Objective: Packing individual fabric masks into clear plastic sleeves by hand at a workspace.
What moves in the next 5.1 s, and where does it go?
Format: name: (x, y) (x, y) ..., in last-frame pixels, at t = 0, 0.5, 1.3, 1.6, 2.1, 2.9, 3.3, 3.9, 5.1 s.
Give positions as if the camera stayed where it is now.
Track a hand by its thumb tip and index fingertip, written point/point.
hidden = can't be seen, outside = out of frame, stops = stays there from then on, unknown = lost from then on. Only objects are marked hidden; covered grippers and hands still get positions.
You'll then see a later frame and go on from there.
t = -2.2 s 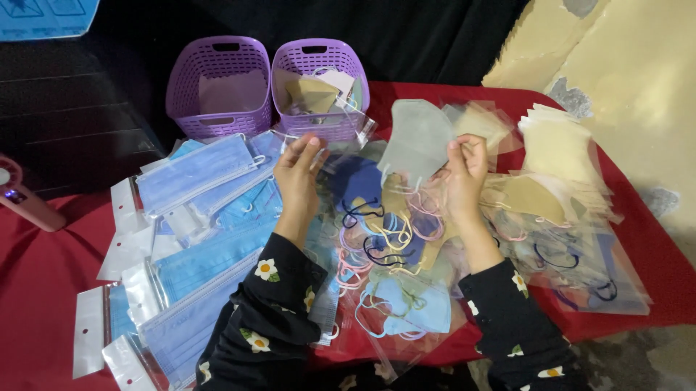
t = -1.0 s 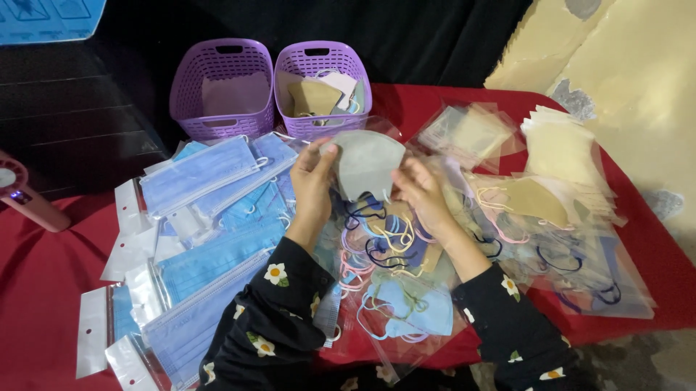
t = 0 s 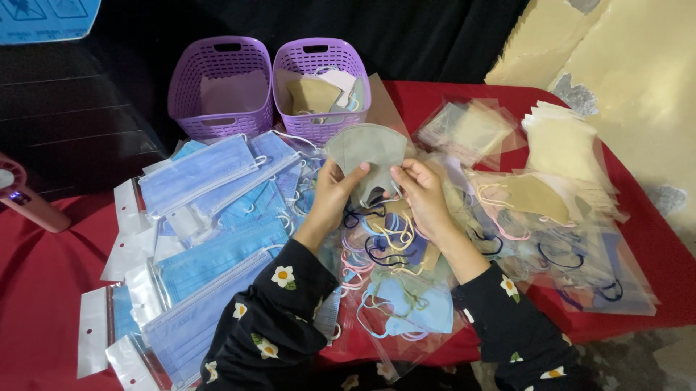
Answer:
light gray fabric mask: (368, 154) (378, 149) (381, 149) (371, 146) (351, 169) stops
clear plastic sleeve: (365, 139) (378, 140) (381, 143) (372, 140) (351, 165) stops
tan fabric mask: (313, 93) (313, 93) (313, 93) (313, 93) (313, 93) (312, 85) (314, 82) (313, 68) (375, 189)
clear plastic sleeve: hidden hidden hidden hidden hidden hidden hidden (456, 157) (382, 149)
left hand: (367, 163)/(358, 143) (389, 180)/(383, 166) (399, 181)/(388, 166) (364, 156)/(364, 162) (351, 153)/(328, 111) (334, 105)/(312, 110) (348, 114)/(321, 114) (320, 88)/(310, 90) (376, 173)/(346, 117)
right hand: (391, 166)/(390, 166) (403, 160)/(398, 158) (407, 162)/(405, 162) (410, 156)/(406, 152) (456, 148)/(462, 136) (438, 160)/(446, 153) (444, 164)/(447, 154) (455, 158)/(454, 154) (403, 179)/(406, 146)

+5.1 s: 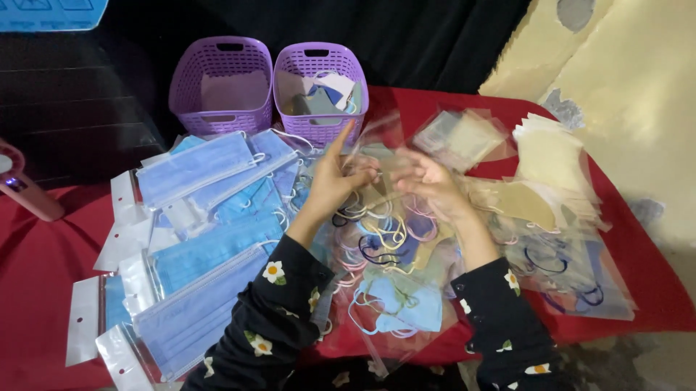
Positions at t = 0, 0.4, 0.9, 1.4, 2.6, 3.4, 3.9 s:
tan fabric mask: (373, 190) (378, 184) (378, 184) (378, 184) (400, 153) (385, 168) (368, 156)
clear plastic sleeve: (381, 152) (374, 148) (387, 156) (390, 150) (341, 139) (373, 149) (366, 147)
left hand: (374, 174)/(346, 119) (356, 157)/(339, 130) (345, 151)/(355, 128) (415, 216)/(386, 140) (324, 138)/(307, 128) (363, 155)/(341, 126) (353, 151)/(312, 113)
right hand: (400, 182)/(403, 150) (396, 176)/(397, 167) (413, 167)/(415, 158) (409, 157)/(414, 162) (425, 153)/(426, 150) (408, 156)/(404, 161) (389, 169)/(386, 167)

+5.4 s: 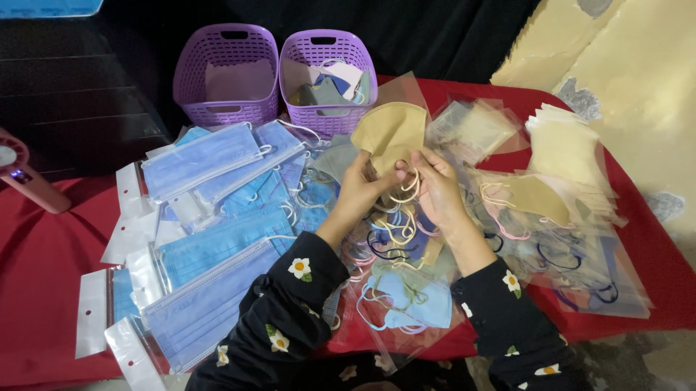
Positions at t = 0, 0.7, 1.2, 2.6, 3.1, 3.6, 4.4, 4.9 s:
tan fabric mask: (389, 133) (389, 128) (370, 176) stops
clear plastic sleeve: (389, 123) (390, 122) (370, 171) stops
tan fabric mask: hidden hidden hidden hidden hidden (299, 74) (304, 71) (323, 70)
clear plastic sleeve: hidden hidden hidden hidden hidden (471, 116) (477, 81) (404, 147)
left hand: (400, 174)/(383, 155) (406, 165)/(399, 157) (318, 131)/(259, 117) (320, 94)/(315, 89) (313, 85)/(307, 85) (327, 104)/(314, 105) (324, 90)/(317, 93) (327, 44)/(310, 38)
right hand: (414, 151)/(407, 150) (413, 152)/(408, 147) (417, 167)/(412, 159) (450, 156)/(459, 150) (450, 156)/(456, 152) (476, 137)/(486, 124) (456, 135)/(458, 112) (422, 151)/(417, 141)

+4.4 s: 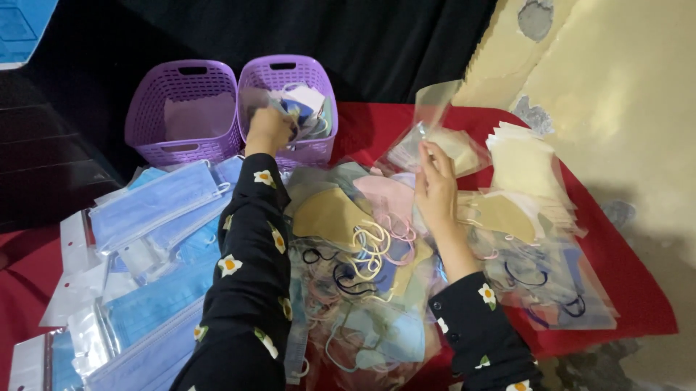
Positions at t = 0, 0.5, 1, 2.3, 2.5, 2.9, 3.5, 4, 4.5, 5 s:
tan fabric mask: (264, 106) (281, 107) (336, 204) (334, 219) (334, 219) (346, 205) (362, 176) (348, 190) (348, 186) (349, 167)
clear plastic sleeve: (433, 114) (367, 182) (380, 156) (327, 178) (325, 177) (316, 170) (329, 165) (338, 175) (342, 172) (339, 165)
left hand: (286, 124)/(280, 127) (284, 82)/(266, 76) (347, 200)/(345, 176) (308, 163)/(303, 168) (304, 162)/(297, 168) (296, 162)/(289, 165) (308, 165)/(302, 166) (326, 179)/(299, 148) (337, 190)/(306, 143) (345, 179)/(339, 168)
right hand: (419, 167)/(418, 145) (385, 185)/(379, 176) (416, 165)/(415, 164) (359, 231)/(361, 218) (355, 229)/(361, 211) (358, 208)/(362, 198) (372, 180)/(373, 180) (357, 190)/(356, 194) (364, 184)/(362, 191) (369, 185)/(364, 181)

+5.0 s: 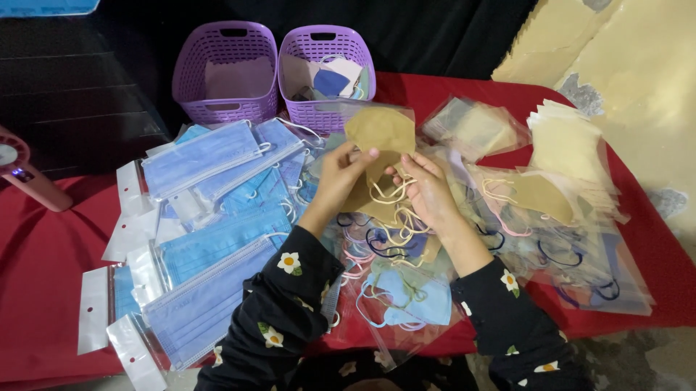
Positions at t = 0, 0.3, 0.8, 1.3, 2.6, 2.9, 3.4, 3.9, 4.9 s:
tan fabric mask: (382, 135) (373, 151) (380, 155) (394, 141) (391, 145) (391, 144) (388, 140) (362, 130) (344, 152)
clear plastic sleeve: (372, 133) (369, 141) (378, 128) (398, 114) (393, 124) (393, 130) (389, 130) (365, 130) (348, 155)
left hand: (378, 146)/(372, 135) (352, 135)/(346, 128) (368, 152)/(338, 104) (392, 165)/(386, 145) (392, 157)/(379, 155) (400, 161)/(393, 160) (389, 151)/(387, 150) (351, 135)/(350, 133) (323, 101)/(315, 97)
right hand: (401, 155)/(395, 151) (392, 161)/(386, 157) (391, 161)/(392, 149) (403, 157)/(404, 153) (414, 155)/(410, 153) (410, 152)/(403, 154) (414, 155)/(405, 157) (421, 144)/(410, 129) (442, 158)/(445, 150)

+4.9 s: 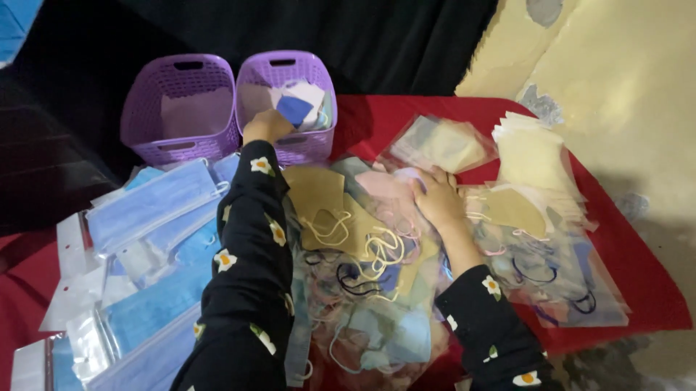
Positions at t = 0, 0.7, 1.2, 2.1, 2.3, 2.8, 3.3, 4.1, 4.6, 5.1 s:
gray fabric mask: hidden (277, 113) (284, 76) (348, 222) (349, 226) (349, 226) (349, 226) (350, 230) (353, 200) (349, 187)
clear plastic sleeve: hidden hidden (423, 152) (360, 154) (347, 148) (355, 153) (356, 182) (313, 177) (304, 172) (310, 168)
left hand: (288, 130)/(280, 126) (268, 113)/(272, 96) (265, 82)/(267, 66) (337, 187)/(305, 150) (345, 191)/(315, 149) (333, 185)/(287, 159) (348, 186)/(330, 163) (293, 167)/(266, 148) (287, 165)/(263, 150) (293, 166)/(271, 151)
right hand: (413, 180)/(416, 171) (418, 184)/(419, 180) (453, 163)/(453, 162) (381, 188)/(395, 156) (376, 193)/(388, 156) (391, 177)/(393, 174) (377, 190)/(379, 188) (357, 225)/(363, 195) (377, 208)/(381, 205) (368, 198)/(373, 195)

